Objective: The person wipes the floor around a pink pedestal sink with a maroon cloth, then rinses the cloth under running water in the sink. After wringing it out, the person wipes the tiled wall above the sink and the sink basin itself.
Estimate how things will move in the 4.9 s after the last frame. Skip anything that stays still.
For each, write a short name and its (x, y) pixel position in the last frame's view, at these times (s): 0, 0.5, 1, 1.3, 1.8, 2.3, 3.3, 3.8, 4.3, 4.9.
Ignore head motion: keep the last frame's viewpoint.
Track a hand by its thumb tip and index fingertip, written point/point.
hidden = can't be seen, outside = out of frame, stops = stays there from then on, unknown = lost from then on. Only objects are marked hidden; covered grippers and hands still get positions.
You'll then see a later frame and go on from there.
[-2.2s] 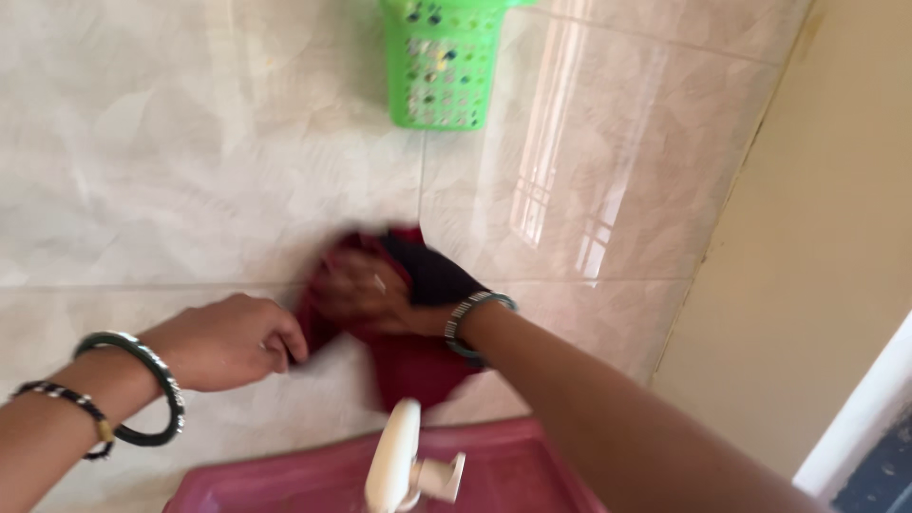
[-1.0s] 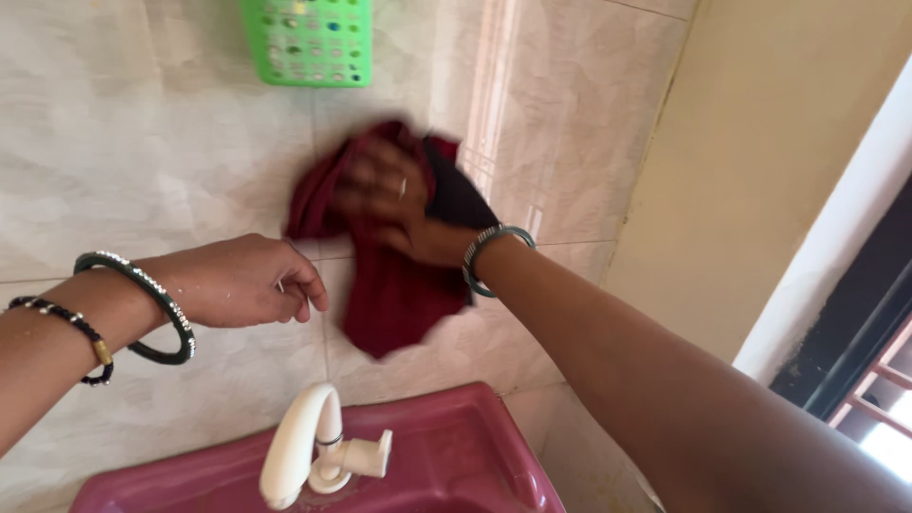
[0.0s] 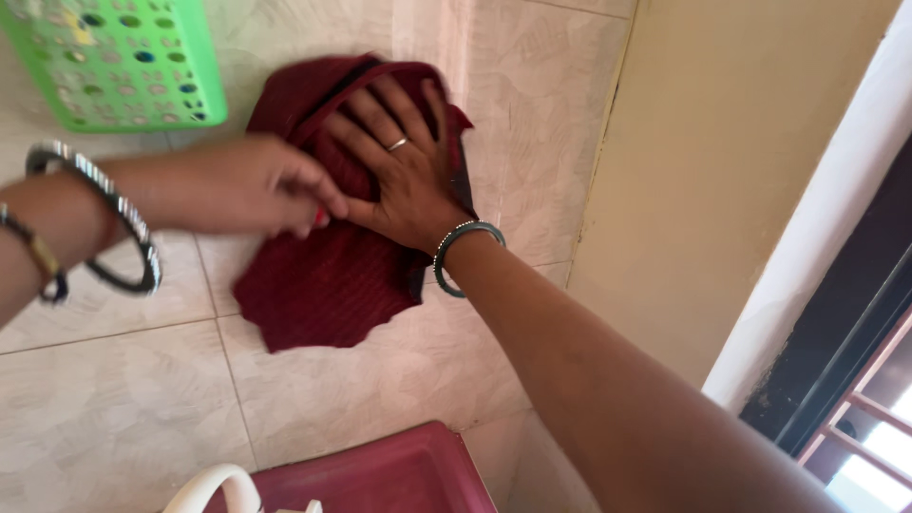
maroon cloth: (356, 207) (384, 396) (377, 406) (412, 241) (421, 353) (378, 419) (487, 76) outside (606, 115) (489, 362)
left hand: (318, 230)/(334, 225) (375, 389)/(388, 387) (348, 383)/(339, 376) (356, 267)/(353, 229) (358, 374)/(361, 348) (296, 398)/(306, 386) (501, 38)/outside outside (647, 93)/outside (513, 361)/(528, 319)
right hand: (323, 205)/(330, 128) (377, 365)/(422, 351) (358, 370)/(384, 367) (381, 228)/(403, 197) (392, 345)/(407, 308) (356, 403)/(336, 396) (469, 0)/outside outside (595, 69)/outside (472, 362)/(527, 320)

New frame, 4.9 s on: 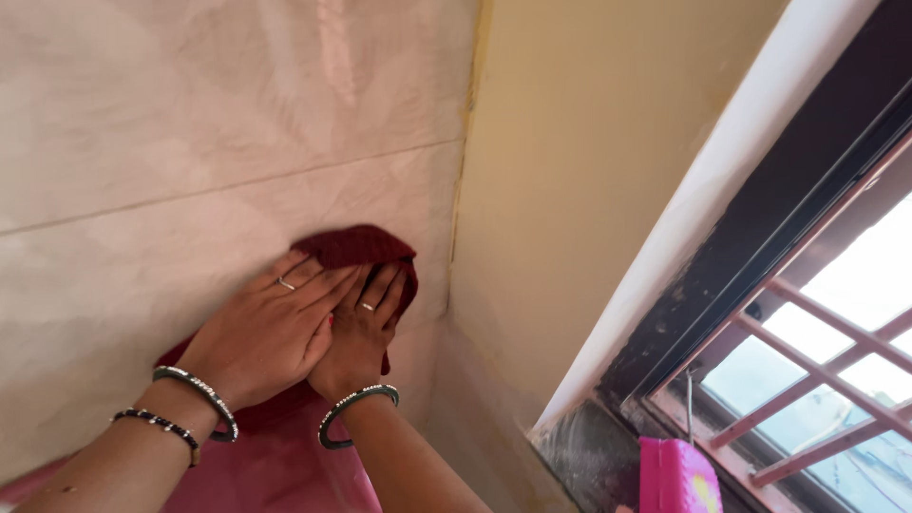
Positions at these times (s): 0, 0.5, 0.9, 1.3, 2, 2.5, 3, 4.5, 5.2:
maroon cloth: (314, 325) (313, 443) outside outside (312, 454) (322, 480) outside (301, 464) outside
left hand: (329, 324)/(348, 272) (308, 417)/(309, 391) (323, 507)/(331, 485) (329, 494)/(300, 461) (284, 383)/(277, 370) (291, 419)/(280, 387) outside (308, 415)/(316, 368) outside/(333, 469)
right hand: (304, 325)/(368, 268) (301, 445)/(324, 395) outside/(330, 481) outside/(371, 458) (293, 408)/(346, 358) (304, 439)/(337, 375) outside (309, 452)/(339, 375) outside

